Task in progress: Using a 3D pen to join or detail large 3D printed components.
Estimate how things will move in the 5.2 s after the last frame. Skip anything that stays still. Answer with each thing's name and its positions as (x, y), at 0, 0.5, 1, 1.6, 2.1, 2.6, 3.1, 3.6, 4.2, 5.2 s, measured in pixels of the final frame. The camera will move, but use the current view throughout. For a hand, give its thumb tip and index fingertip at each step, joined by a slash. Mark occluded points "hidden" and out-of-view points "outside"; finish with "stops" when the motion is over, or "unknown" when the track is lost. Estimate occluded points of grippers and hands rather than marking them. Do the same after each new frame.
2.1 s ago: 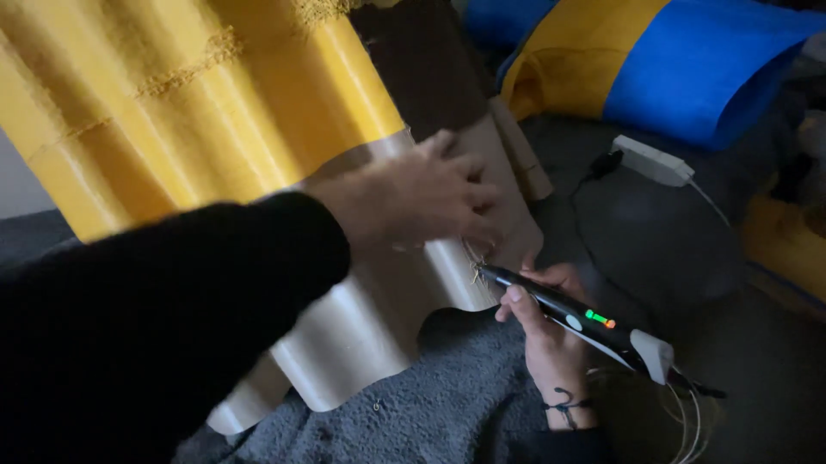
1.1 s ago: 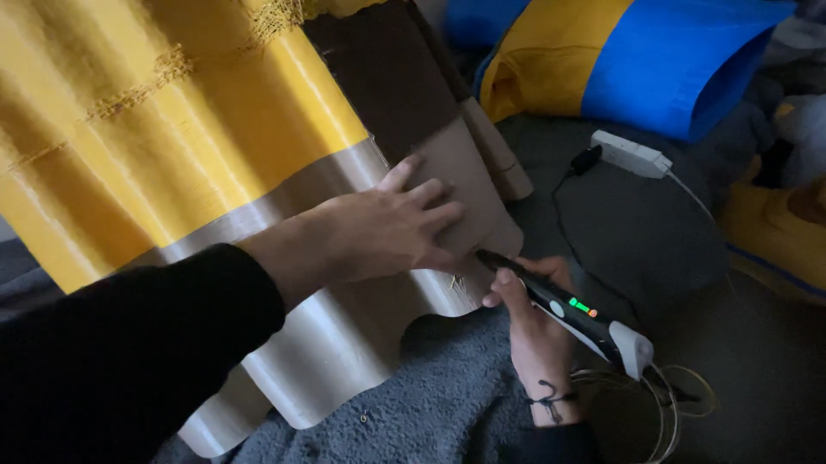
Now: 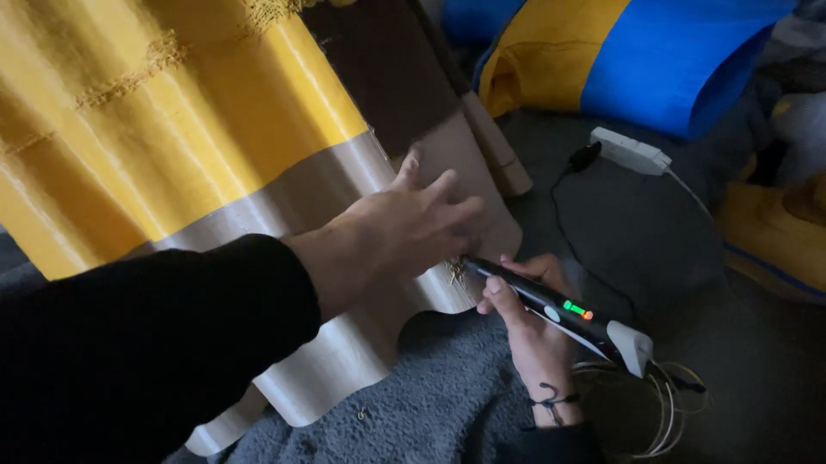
black and white 3D pen: (559, 312) (575, 307) (576, 301) (564, 308) (567, 308) (570, 305) (568, 308) (572, 299) (566, 298) (562, 300)
left hand: (429, 260)/(472, 249) (422, 259)/(471, 248) (409, 265)/(479, 254) (437, 264)/(476, 247) (424, 262)/(477, 242) (408, 250)/(467, 238) (418, 246)/(466, 241) (415, 247)/(472, 238) (429, 235)/(481, 228) (414, 232)/(475, 238)
right hand: (492, 280)/(505, 271) (504, 271)/(521, 266) (510, 261)/(527, 259) (495, 272)/(508, 265) (497, 272)/(511, 265) (506, 263)/(522, 259) (499, 271)/(513, 266) (508, 260)/(521, 256) (498, 264)/(517, 257) (499, 273)/(514, 270)

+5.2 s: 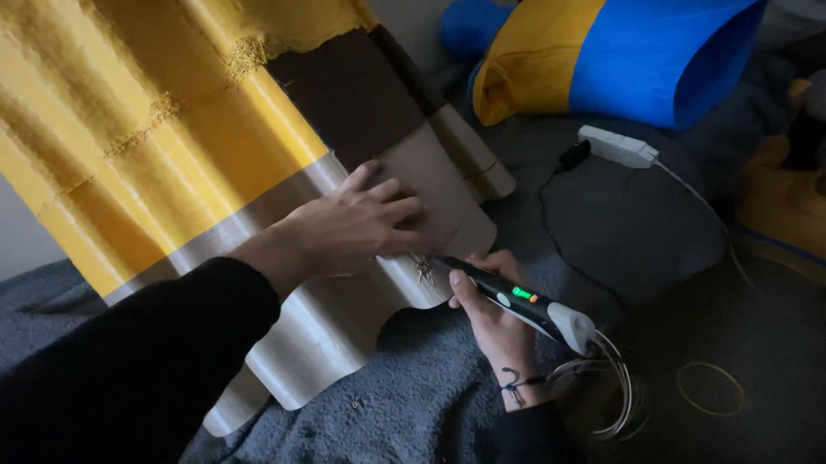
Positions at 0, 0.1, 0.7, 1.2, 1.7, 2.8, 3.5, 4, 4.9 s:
left hand: (378, 245)/(433, 246) (377, 248)/(428, 246) (377, 243)/(423, 246) (373, 241)/(426, 248) (393, 285)/(421, 256) (392, 285)/(428, 246) (395, 281)/(429, 252) (396, 284)/(428, 262) (399, 285)/(424, 230)

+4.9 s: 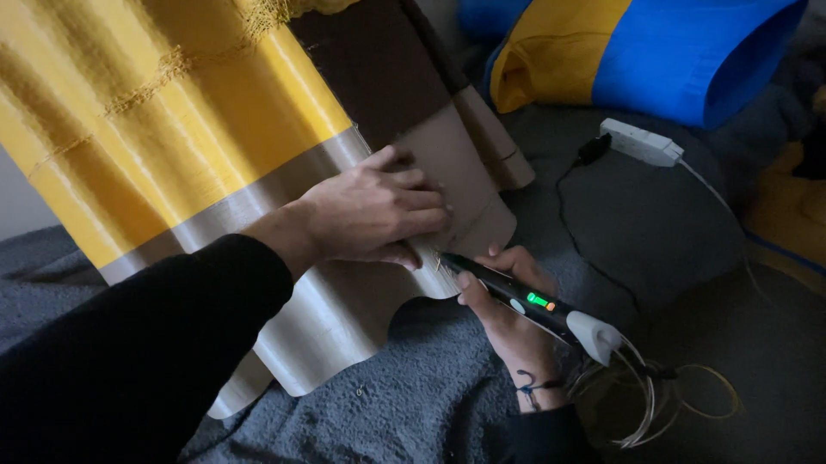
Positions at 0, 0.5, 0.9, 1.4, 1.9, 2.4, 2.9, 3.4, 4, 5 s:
black and white 3D pen: (528, 304) (532, 306) (532, 303) (531, 305) (527, 305) (531, 304) (535, 300) (532, 295) (534, 300) (555, 276)
left hand: (412, 275)/(443, 220) (411, 275)/(443, 217) (411, 275)/(443, 215) (411, 275)/(444, 215) (413, 276)/(446, 216) (411, 276)/(444, 216) (408, 268)/(435, 263) (410, 271)/(434, 259) (410, 279)/(436, 224) (409, 281)/(455, 256)
right hand: (461, 276)/(479, 271) (465, 278)/(482, 274) (464, 277)/(480, 274) (462, 278)/(480, 275) (459, 277)/(477, 271) (461, 279)/(481, 276) (469, 271)/(485, 268) (470, 266)/(488, 258) (467, 270)/(485, 266) (493, 246)/(506, 242)

